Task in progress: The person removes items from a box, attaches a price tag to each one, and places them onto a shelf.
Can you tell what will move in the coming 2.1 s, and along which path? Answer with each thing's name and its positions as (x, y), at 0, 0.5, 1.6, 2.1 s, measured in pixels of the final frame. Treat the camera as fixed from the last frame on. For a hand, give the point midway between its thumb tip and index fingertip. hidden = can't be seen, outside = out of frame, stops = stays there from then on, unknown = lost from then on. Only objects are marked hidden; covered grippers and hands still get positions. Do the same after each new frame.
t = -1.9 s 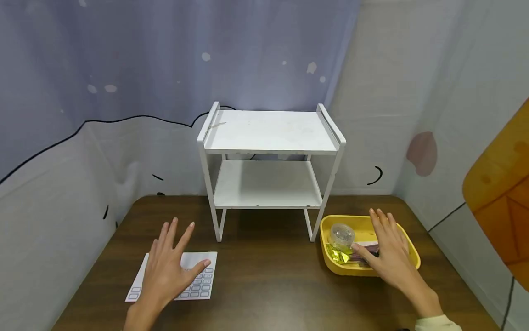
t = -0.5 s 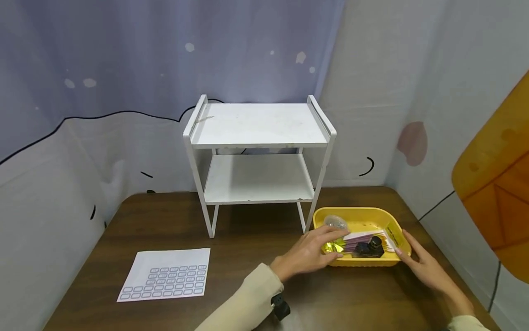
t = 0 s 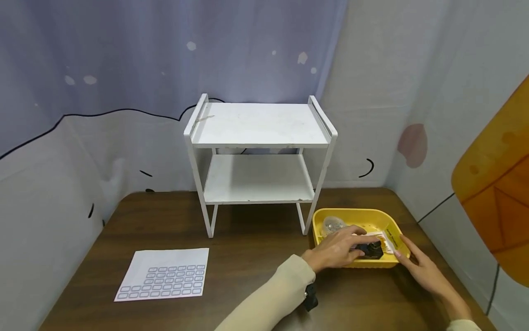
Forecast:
left hand: (367, 245) (370, 245) (368, 240) (369, 234)

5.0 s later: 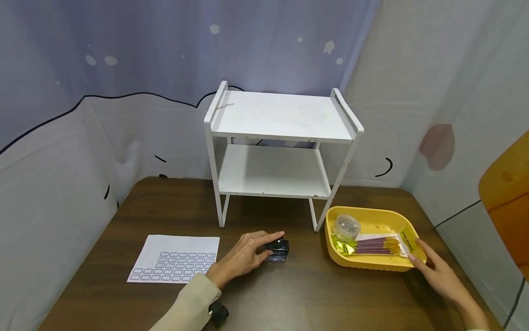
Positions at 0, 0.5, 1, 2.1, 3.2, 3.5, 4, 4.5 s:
white sheet of blue-bordered labels: (175, 258) (175, 258) (175, 258) (175, 258) (185, 258) (185, 256) (182, 253) (189, 250)
small blue-bordered price tag sticker: (164, 254) (164, 254) (164, 254) (164, 254) hidden hidden hidden (180, 242)
left hand: (275, 242) (273, 241) (228, 224) (150, 247) (156, 245) (157, 242) (155, 243) (163, 233)
right hand: (408, 243) (414, 238) (374, 213) (208, 252) (207, 254) (208, 252) (206, 247) (203, 242)

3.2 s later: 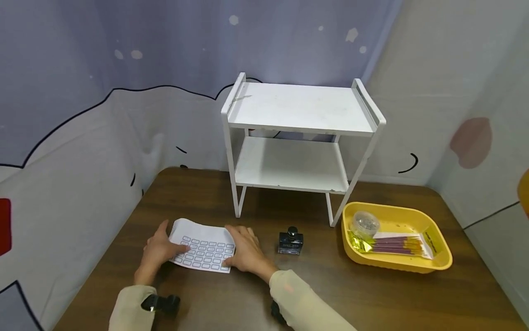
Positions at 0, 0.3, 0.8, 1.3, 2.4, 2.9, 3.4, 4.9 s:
white sheet of blue-bordered labels: (201, 246) (201, 244) (198, 241) (204, 238) (219, 239) (222, 241) (222, 236) (229, 248)
left hand: (175, 232) (176, 229) (174, 230) (182, 221) (213, 222) (221, 222) (223, 221) (227, 226)
right hand: (223, 244) (223, 241) (221, 237) (218, 231) (220, 234) (226, 238) (229, 234) (235, 241)

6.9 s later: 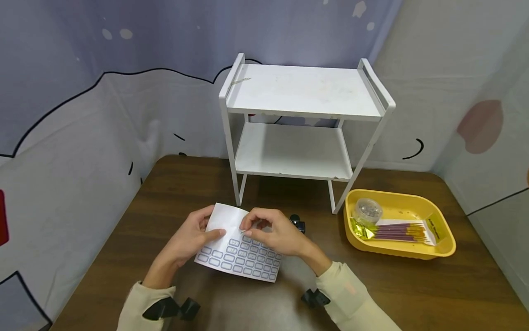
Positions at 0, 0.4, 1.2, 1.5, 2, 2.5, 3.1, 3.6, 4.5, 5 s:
white sheet of blue-bordered labels: (236, 245) (226, 242) (201, 248) stops
small blue-bordered price tag sticker: (245, 232) (256, 228) (290, 228) (296, 228) (303, 226) (316, 222) (322, 219) (315, 226) (300, 237) (298, 238)
left hand: (224, 221) (211, 221) (173, 230) (168, 229) (231, 221) (282, 224) (287, 224) (285, 224) (292, 229) (292, 231)
right hand: (244, 232) (254, 224) (284, 229) (290, 228) (297, 226) (310, 221) (316, 218) (311, 227) (298, 232) (297, 234)

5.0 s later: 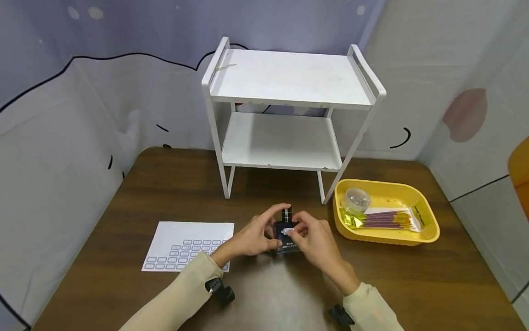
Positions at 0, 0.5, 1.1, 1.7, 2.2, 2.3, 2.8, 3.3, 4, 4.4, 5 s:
dark blue perfume bottle with black cap: (286, 234) (286, 235) (284, 234) (284, 235) (285, 237) (285, 238) (286, 241) (286, 242) (284, 239) (283, 238) (284, 216)
small blue-bordered price tag sticker: (288, 231) (288, 230) (287, 231) (286, 234) (287, 234) (286, 235) (285, 237) (285, 237) (285, 236) (283, 234) (283, 212)
left hand: (282, 224) (283, 224) (282, 224) (281, 226) (281, 228) (281, 228) (280, 230) (281, 231) (280, 229) (278, 226) (277, 206)
right hand: (287, 227) (287, 227) (287, 228) (287, 227) (288, 228) (287, 228) (287, 231) (286, 230) (316, 190) (350, 153) (351, 148)

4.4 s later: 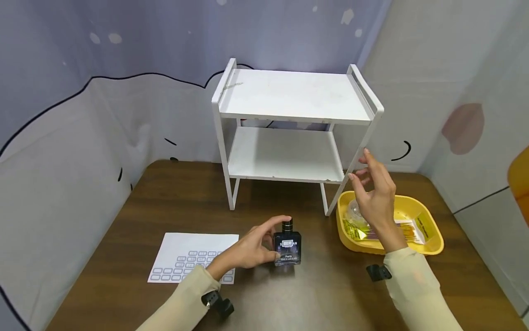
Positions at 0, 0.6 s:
dark blue perfume bottle with black cap: (288, 246) (288, 224)
small blue-bordered price tag sticker: (287, 244) (288, 221)
left hand: (282, 236) (281, 215)

